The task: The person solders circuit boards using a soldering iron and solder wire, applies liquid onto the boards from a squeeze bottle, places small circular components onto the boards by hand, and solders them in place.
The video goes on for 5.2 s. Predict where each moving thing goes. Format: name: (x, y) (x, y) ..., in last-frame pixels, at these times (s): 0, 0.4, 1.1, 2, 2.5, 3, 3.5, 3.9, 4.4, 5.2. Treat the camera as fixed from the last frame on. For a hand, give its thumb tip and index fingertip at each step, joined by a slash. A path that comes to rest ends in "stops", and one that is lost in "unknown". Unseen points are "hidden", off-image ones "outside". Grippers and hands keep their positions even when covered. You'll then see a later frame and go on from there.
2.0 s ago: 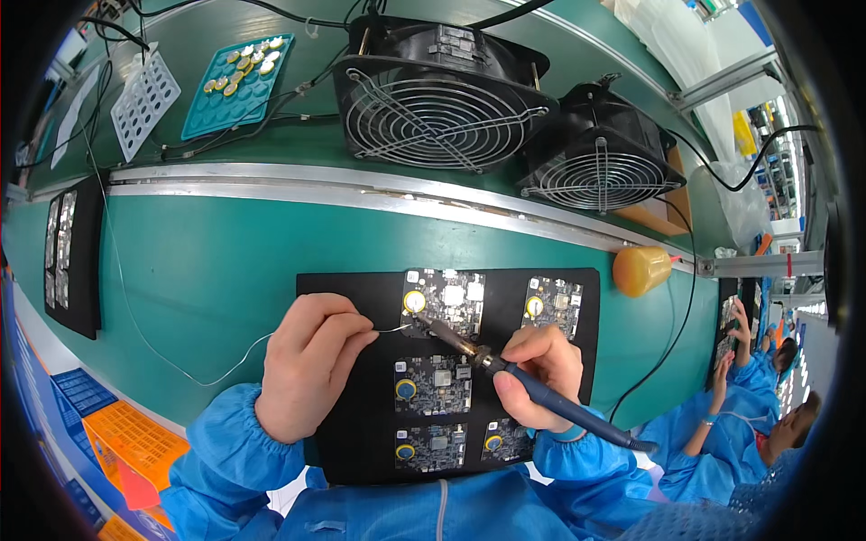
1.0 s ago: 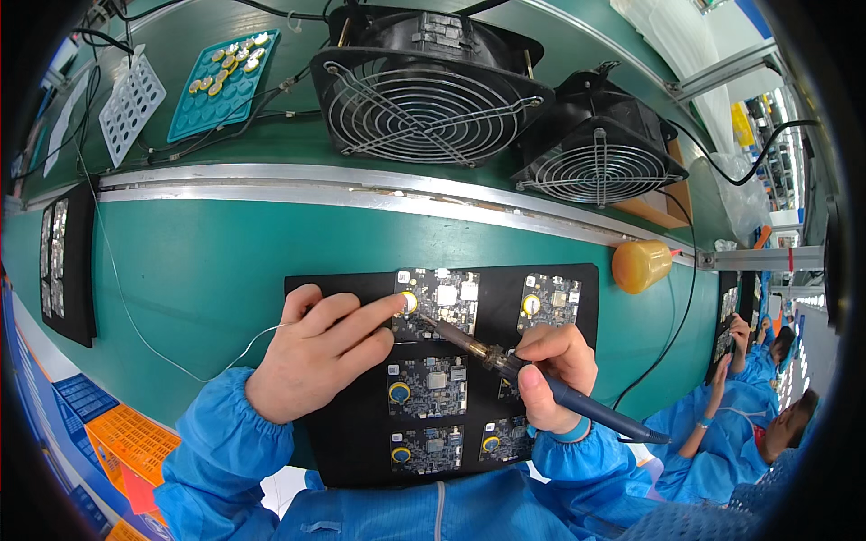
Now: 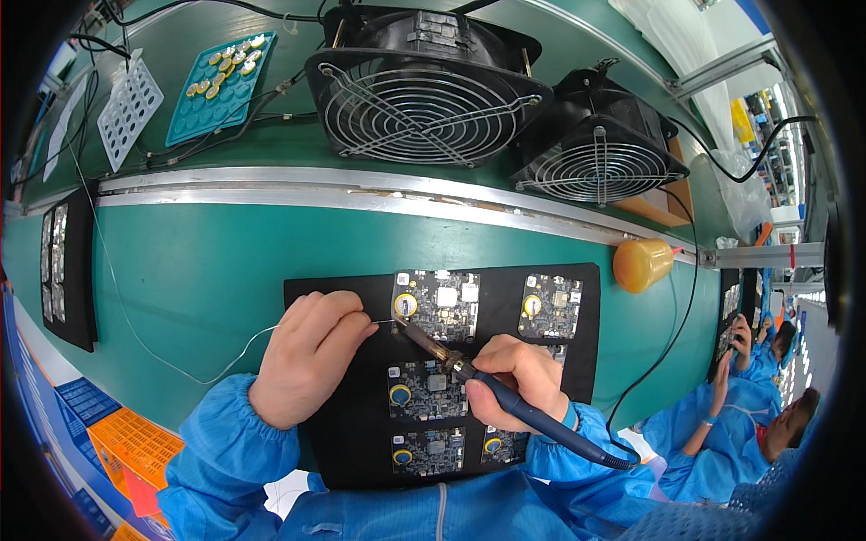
soldering iron with dark blue handle: (498, 392) (496, 394) (625, 374) (612, 372) (608, 373) (609, 375) (623, 374) (609, 379) (599, 380) (608, 387)
thin silver solder wire: (252, 339) (246, 343) (342, 343) (366, 341) (366, 344) (367, 354) (371, 353) (370, 344) (367, 342) (365, 329)
left hand: (364, 333)/(363, 323) (370, 328)/(367, 325) (467, 343)/(469, 335) (481, 331)/(484, 326) (486, 333)/(490, 325) (486, 338)/(528, 306) (488, 338)/(528, 306) (481, 325)/(490, 320) stops
right hand: (461, 385)/(482, 366) (462, 388)/(481, 366) (617, 357)/(612, 356) (592, 353)/(598, 354) (586, 353)/(593, 355) (585, 352)/(592, 357) (605, 354)/(608, 355) (587, 360)/(592, 359) (575, 359)/(586, 361) (581, 371)/(593, 367)

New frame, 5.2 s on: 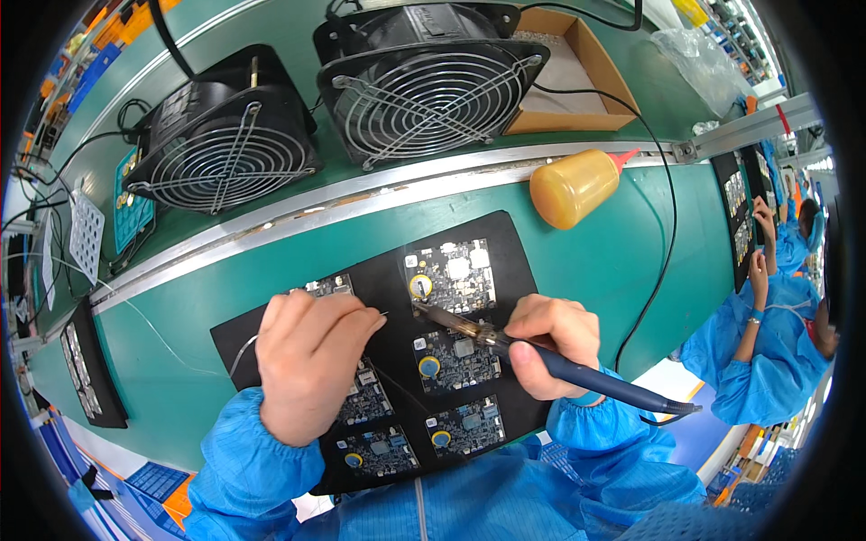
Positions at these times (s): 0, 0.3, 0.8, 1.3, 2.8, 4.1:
soldering iron with dark blue handle: (544, 358) (542, 421) (455, 454) (443, 450) (443, 461) (419, 463)
thin silver solder wire: (238, 357) (186, 421) (229, 464) (235, 459) (243, 463) (235, 445)
left hand: (369, 326)/(362, 318) (246, 390)/(243, 377) (300, 434)/(290, 435) (310, 429)/(300, 430) (310, 427)/(302, 416) (316, 418)/(309, 418)
right hand: (501, 345)/(516, 338) (504, 458)/(525, 396) (414, 441)/(425, 435) (405, 436)/(417, 433) (410, 448)/(421, 441) (389, 450)/(397, 444)

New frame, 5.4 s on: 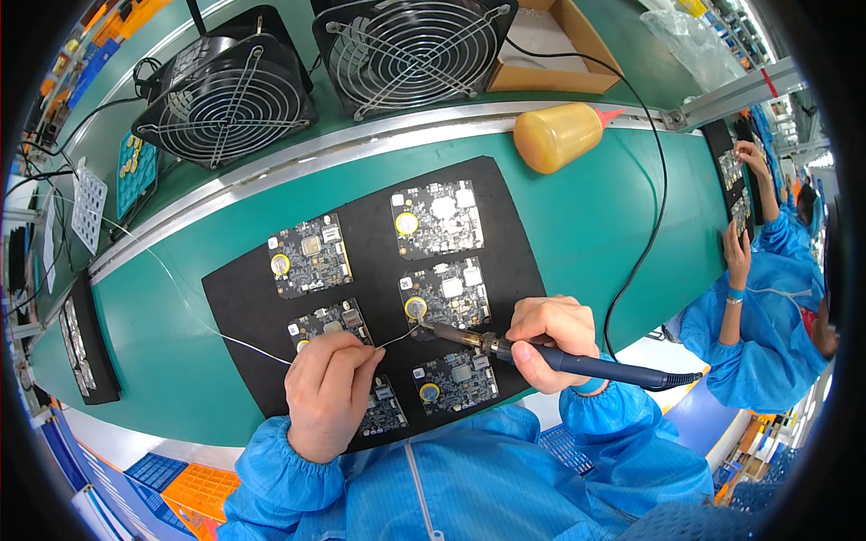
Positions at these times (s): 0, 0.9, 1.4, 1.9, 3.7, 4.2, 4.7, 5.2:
soldering iron with dark blue handle: (549, 357) (542, 357) (545, 360) (535, 372) (471, 448) (459, 452) stops
thin silver solder wire: (257, 349) (265, 336) (268, 334) (266, 345) (233, 465) (246, 462) (250, 453) (250, 433)
left hand: (376, 356)/(365, 354) (387, 340)/(379, 340) (392, 340)/(388, 336) (374, 348)/(369, 341) (307, 445)/(300, 443) (328, 450)/(317, 449) (335, 443)/(325, 443) (342, 433)/(347, 411)
right hand: (511, 347)/(520, 339) (504, 346)/(515, 344) (512, 349)/(522, 344) (498, 362)/(509, 350) (431, 441)/(435, 435) (422, 445)/(430, 437) stops

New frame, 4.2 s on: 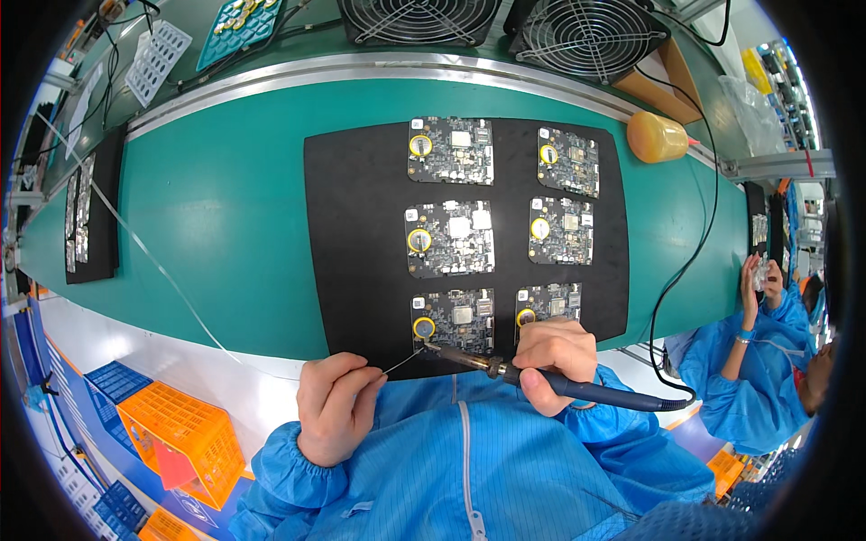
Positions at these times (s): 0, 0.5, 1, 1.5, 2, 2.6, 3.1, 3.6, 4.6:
soldering iron with dark blue handle: (552, 383) (547, 382) (546, 382) (558, 373) (552, 390) (532, 392) (532, 391) (595, 364) hidden
thin silver solder wire: (271, 375) (279, 364) (286, 338) (284, 332) (260, 354) (277, 342) (291, 328) (259, 348) (268, 354)
left hand: (378, 376)/(372, 370) (387, 370)/(384, 364) (395, 360)/(423, 330) (394, 360)/(423, 328) (367, 359)/(369, 350) (384, 360)/(380, 354) (398, 353)/(395, 349) (363, 360)/(364, 352) (369, 372)/(370, 368)
right hand: (515, 372)/(522, 366) (512, 367)/(519, 364) (512, 369)/(518, 365) (531, 369)/(538, 359) (522, 380)/(527, 370) (501, 376)/(506, 370) (500, 376)/(505, 370) (574, 360)/(576, 349) unknown

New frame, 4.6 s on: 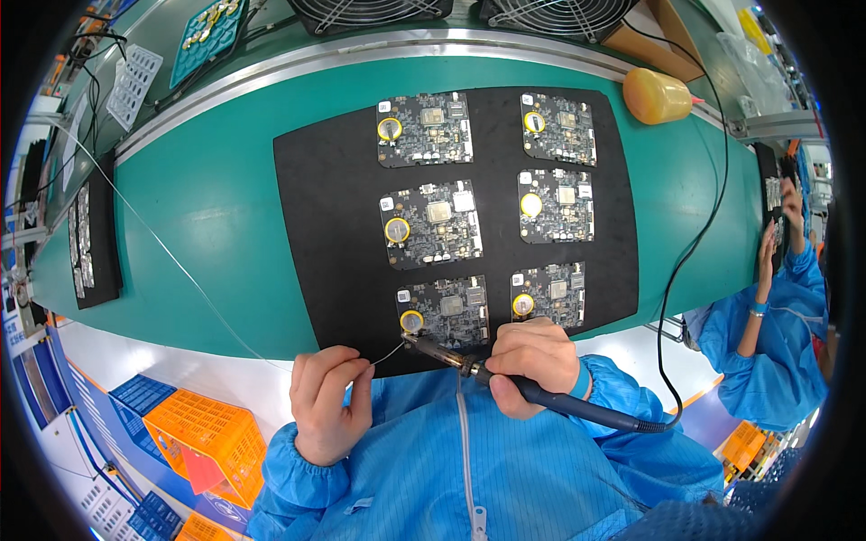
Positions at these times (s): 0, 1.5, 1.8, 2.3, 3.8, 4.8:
thin silver solder wire: (260, 356) (335, 334) (339, 332) (348, 325) (350, 319) (209, 324)
left hand: (362, 367)/(361, 363) (452, 358)/(458, 350) (453, 354)/(459, 348) (462, 346)/(470, 339) (464, 341)/(471, 336) (289, 350)/(278, 335)

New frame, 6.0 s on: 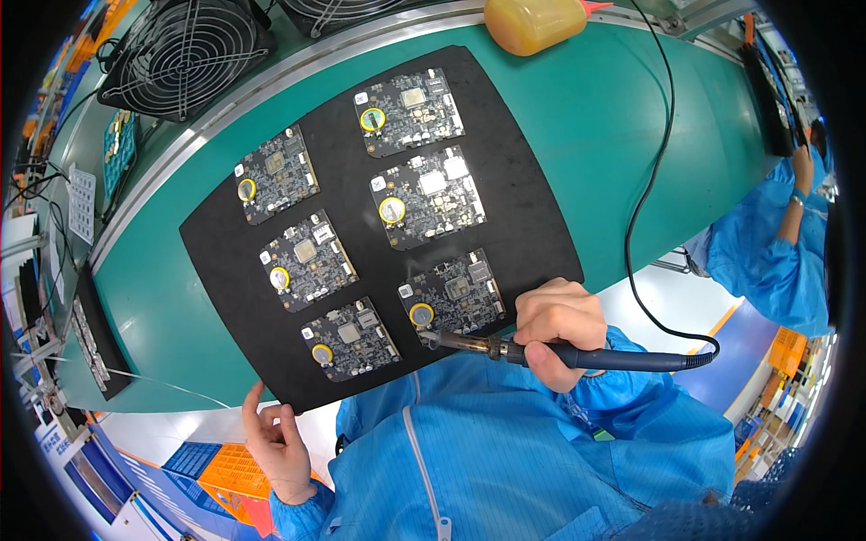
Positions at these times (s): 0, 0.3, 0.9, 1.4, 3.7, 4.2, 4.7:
soldering iron with dark blue handle: (558, 356) (554, 356) (648, 324) (755, 441) hidden hidden hidden
thin silver solder wire: (203, 396) (203, 395) (198, 366) (225, 289) (130, 365) (113, 372) (120, 402)
black foam mat with circuit boards: (368, 227) (373, 228) (372, 238) (389, 228) hidden hidden hidden
black foam mat with circuit boards: (99, 338) (99, 338) (99, 338) (99, 338) (81, 348) (74, 357) (78, 411)
left hand: (285, 408)/(261, 384) (290, 407)/(253, 379) (281, 398)/(247, 359) (351, 325)/(346, 279) (134, 359)/(144, 361) (121, 361)/(121, 360) (142, 402)/(129, 389)
right hand: (523, 345)/(526, 344) (520, 345)/(524, 344) (649, 306)/(634, 302) (780, 450)/(769, 423) unknown

